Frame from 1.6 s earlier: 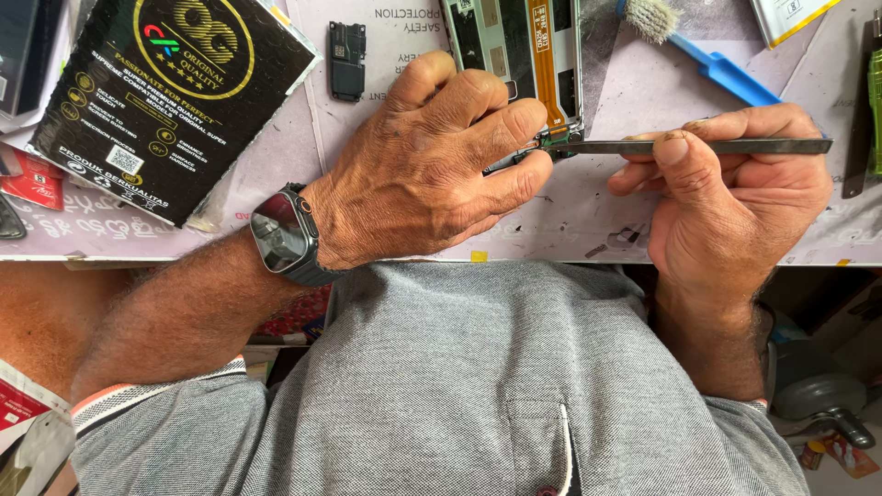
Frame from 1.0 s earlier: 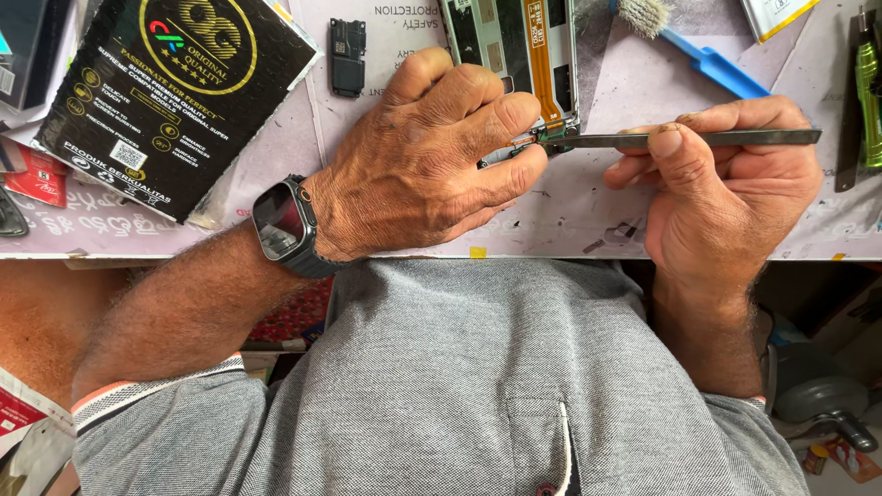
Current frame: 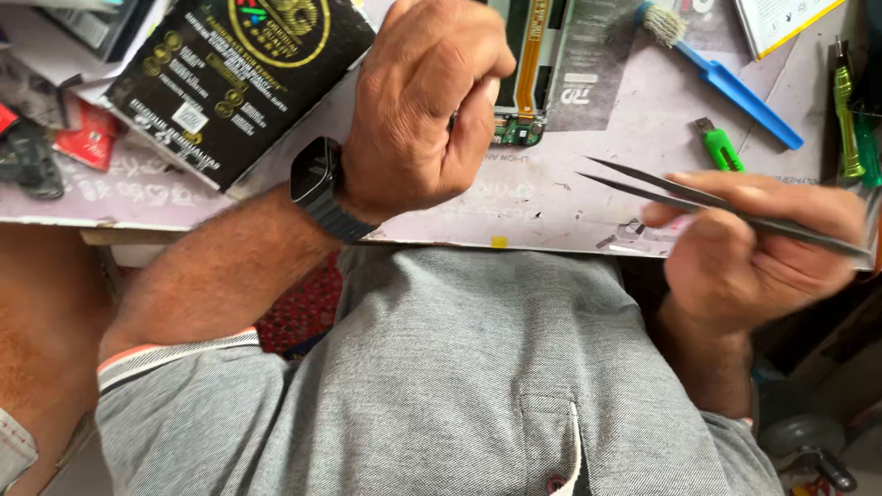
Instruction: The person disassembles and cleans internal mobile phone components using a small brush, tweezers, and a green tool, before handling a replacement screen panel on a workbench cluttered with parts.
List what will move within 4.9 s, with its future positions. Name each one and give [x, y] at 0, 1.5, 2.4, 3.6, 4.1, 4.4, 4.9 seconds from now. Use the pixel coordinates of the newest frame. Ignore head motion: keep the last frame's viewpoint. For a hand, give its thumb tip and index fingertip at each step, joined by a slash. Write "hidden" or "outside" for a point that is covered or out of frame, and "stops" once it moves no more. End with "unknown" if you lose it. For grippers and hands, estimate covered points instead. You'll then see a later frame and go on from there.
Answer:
opened smartphone chassis: [521, 41] outside outside outside outside outside outside
metal tweezers: [724, 209] hidden [600, 133] [600, 133] [600, 133] hidden hidden
yellow-green screwdriver: [846, 113] [846, 113] [838, 111] [585, 181] [670, 180] [643, 82] [618, 61]
left hand: [488, 75]/[507, 55] outside [499, 51]/outside outside outside [494, 8]/outside [501, 10]/outside
right hand: [717, 216]/[756, 183] [644, 121]/[643, 113] [821, 145]/[837, 138] [549, 153]/[575, 146] [644, 137]/[634, 109] [558, 99]/[560, 53] [531, 97]/[538, 58]

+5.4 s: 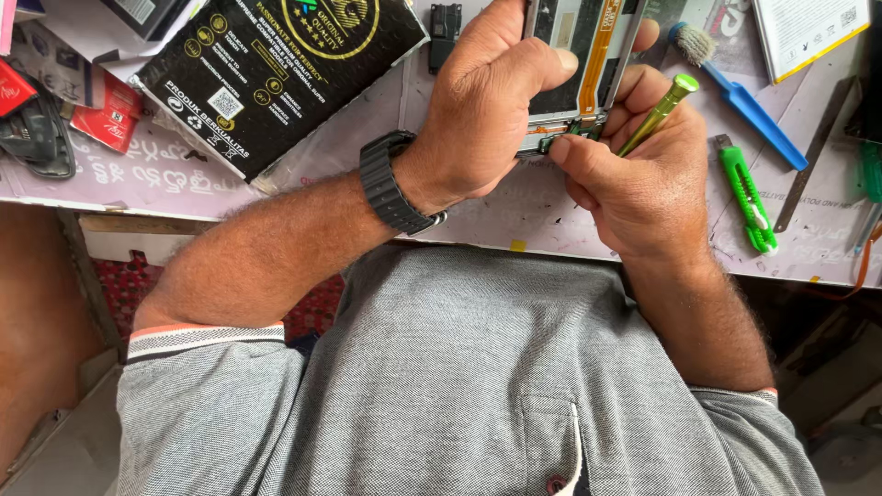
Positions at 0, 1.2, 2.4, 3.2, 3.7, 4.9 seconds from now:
opened smartphone chassis: [582, 44] [603, 52] [607, 50] [616, 42] [617, 55] [532, 68]
yellow-green screwdriver: [656, 117] [706, 148] [691, 146] [712, 143] [736, 144] [797, 133]
left hand: [553, 56]/outside [567, 137]/[571, 8] [563, 135]/outside [566, 136]/[581, 2] [578, 142]/[594, 61] [534, 70]/[546, 53]
right hand: [560, 141]/[585, 95] [601, 158]/[607, 122] [583, 145]/[597, 125] [587, 149]/[604, 122] [615, 155]/[616, 112] [768, 161]/[776, 143]

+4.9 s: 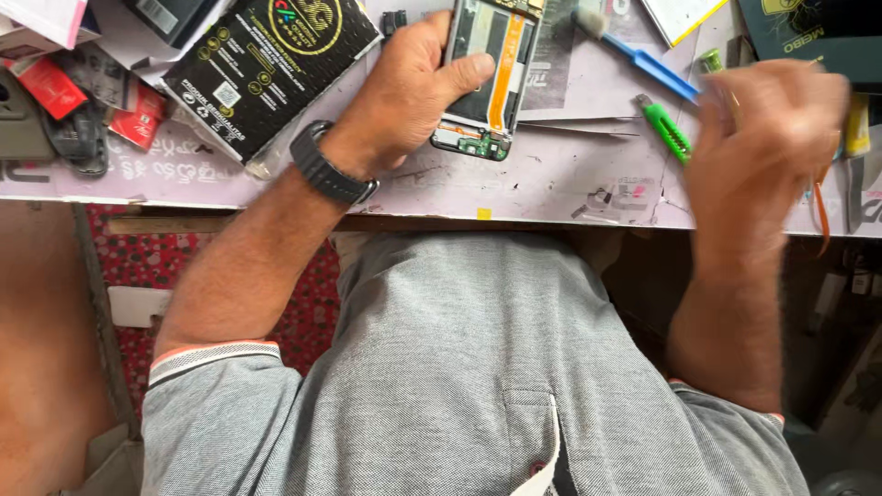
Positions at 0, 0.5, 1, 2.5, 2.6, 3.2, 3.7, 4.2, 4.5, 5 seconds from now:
opened smartphone chassis: [489, 62] [487, 54] [512, 62] [544, 90] [542, 90] [539, 90] [539, 85] [532, 67] [554, 54] [509, 88]
metal tweezers: [579, 127] [593, 109] hidden hidden hidden hidden hidden hidden [603, 60] [603, 60]
left hand: [490, 62]/[499, 49] [483, 59]/[499, 47] [503, 78]/[522, 64] [502, 96]/[511, 75] [498, 92]/[509, 77] [497, 90]/[507, 79] [498, 86]/[498, 86] [478, 91]/[476, 66] [281, 71]/[274, 69] [326, 81]/[317, 83]
right hand: [710, 115]/[711, 98] [610, 138]/[617, 134] [552, 96]/[543, 75] [572, 116]/[570, 75] [566, 130]/[567, 74] [595, 106]/[571, 87] [598, 105]/[571, 90] [577, 104]/[566, 69] [576, 113]/[586, 82] [418, 48]/[407, 1]

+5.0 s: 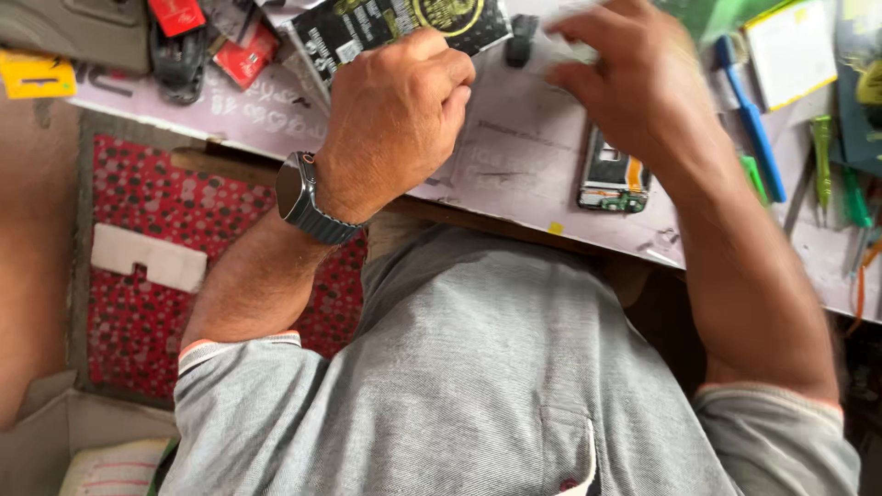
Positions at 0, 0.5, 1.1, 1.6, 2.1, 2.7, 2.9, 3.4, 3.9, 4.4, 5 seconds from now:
small black speaker module: [520, 40] [519, 74] [552, 85] [565, 101] [645, 161] [625, 179] [626, 182] [628, 187] [621, 184] [669, 160] [661, 155]
bright green utility knife: [752, 176] [752, 176] [752, 176] [752, 176] [752, 176] [752, 176] [752, 176] [752, 176] [752, 176] [752, 176] [781, 205]
left hand: [468, 90]/[460, 90] [487, 93]/[479, 72] [529, 92]/[516, 82] [555, 100]/[551, 89] [627, 161]/[635, 141] [605, 190]/[626, 160] [609, 189]/[626, 163] [614, 189]/[625, 171] [602, 181]/[622, 170] [653, 160]/[662, 151] [642, 154]/[661, 147]
right hand: [553, 81]/[556, 37] [530, 76]/[545, 54] [592, 168]/[617, 128] [615, 170]/[649, 134] [643, 176]/[663, 155] [636, 198]/[649, 172] [640, 197]/[643, 179] [644, 200]/[646, 184] [631, 197]/[634, 180] [717, 240]/[749, 224] [734, 227]/[757, 222]

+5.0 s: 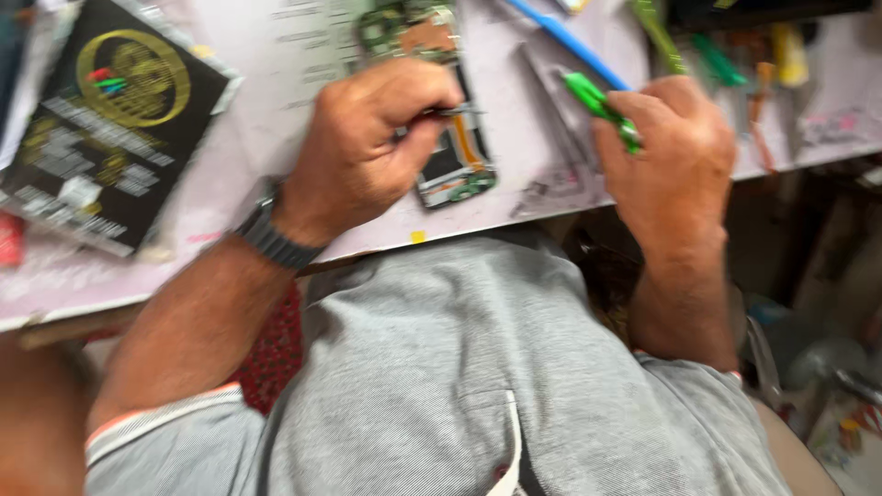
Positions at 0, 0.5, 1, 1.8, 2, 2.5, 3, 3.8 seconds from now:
small black speaker module: [452, 112] [456, 112] [441, 108] [448, 115] [450, 113] [447, 118] [401, 90] [411, 99]
bright green utility knife: [604, 110] [593, 103] [547, 110] [549, 100] [548, 79] [561, 33] [656, 127] [548, 178]
left hand: [435, 117]/[443, 106] [436, 120]/[446, 94] [424, 121]/[428, 92] [440, 127]/[443, 98] [442, 129]/[449, 102] [433, 136]/[450, 99] [387, 87]/[416, 52] [397, 103]/[425, 67]
right hand: [600, 128]/[618, 115] [588, 135]/[615, 104] [537, 143]/[554, 113] [489, 124]/[512, 80] [474, 118]/[501, 70] [495, 92]/[506, 22] [575, 172]/[575, 79] [481, 154]/[480, 126]

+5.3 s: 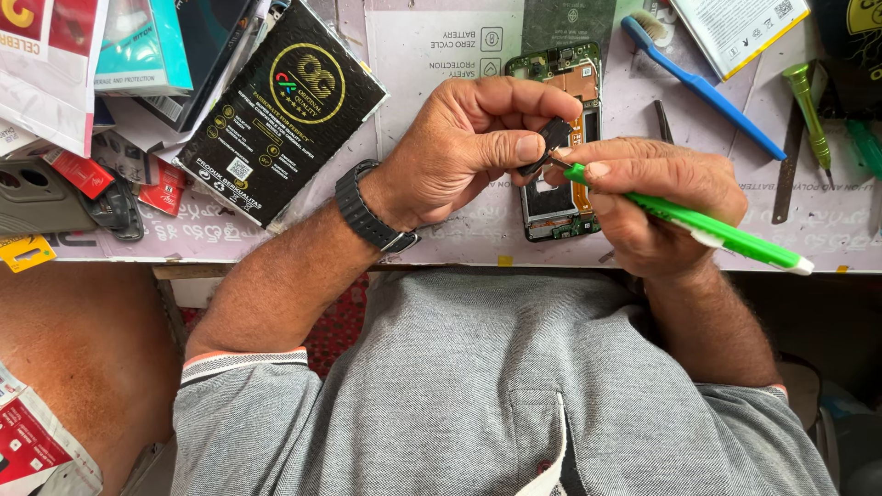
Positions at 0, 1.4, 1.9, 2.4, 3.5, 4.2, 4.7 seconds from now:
small black speaker module: [547, 145] [550, 149] [547, 149] [544, 140] [554, 137] [550, 143] [536, 122]
bright green utility knife: [682, 218] [708, 192] [702, 197] [712, 205] [653, 217] [607, 220] [656, 311]
left hand: [537, 147]/[564, 117] [537, 146]/[563, 120] [535, 149]/[561, 123] [534, 137]/[554, 111] [546, 145]/[561, 116] [542, 142]/[563, 112] [529, 123]/[550, 95]
right hand: [590, 175]/[588, 170] [619, 184]/[608, 166] [609, 175]/[606, 156] [610, 184]/[605, 168] [552, 160]/[581, 145] [546, 169]/[561, 168] [595, 273]/[607, 252]

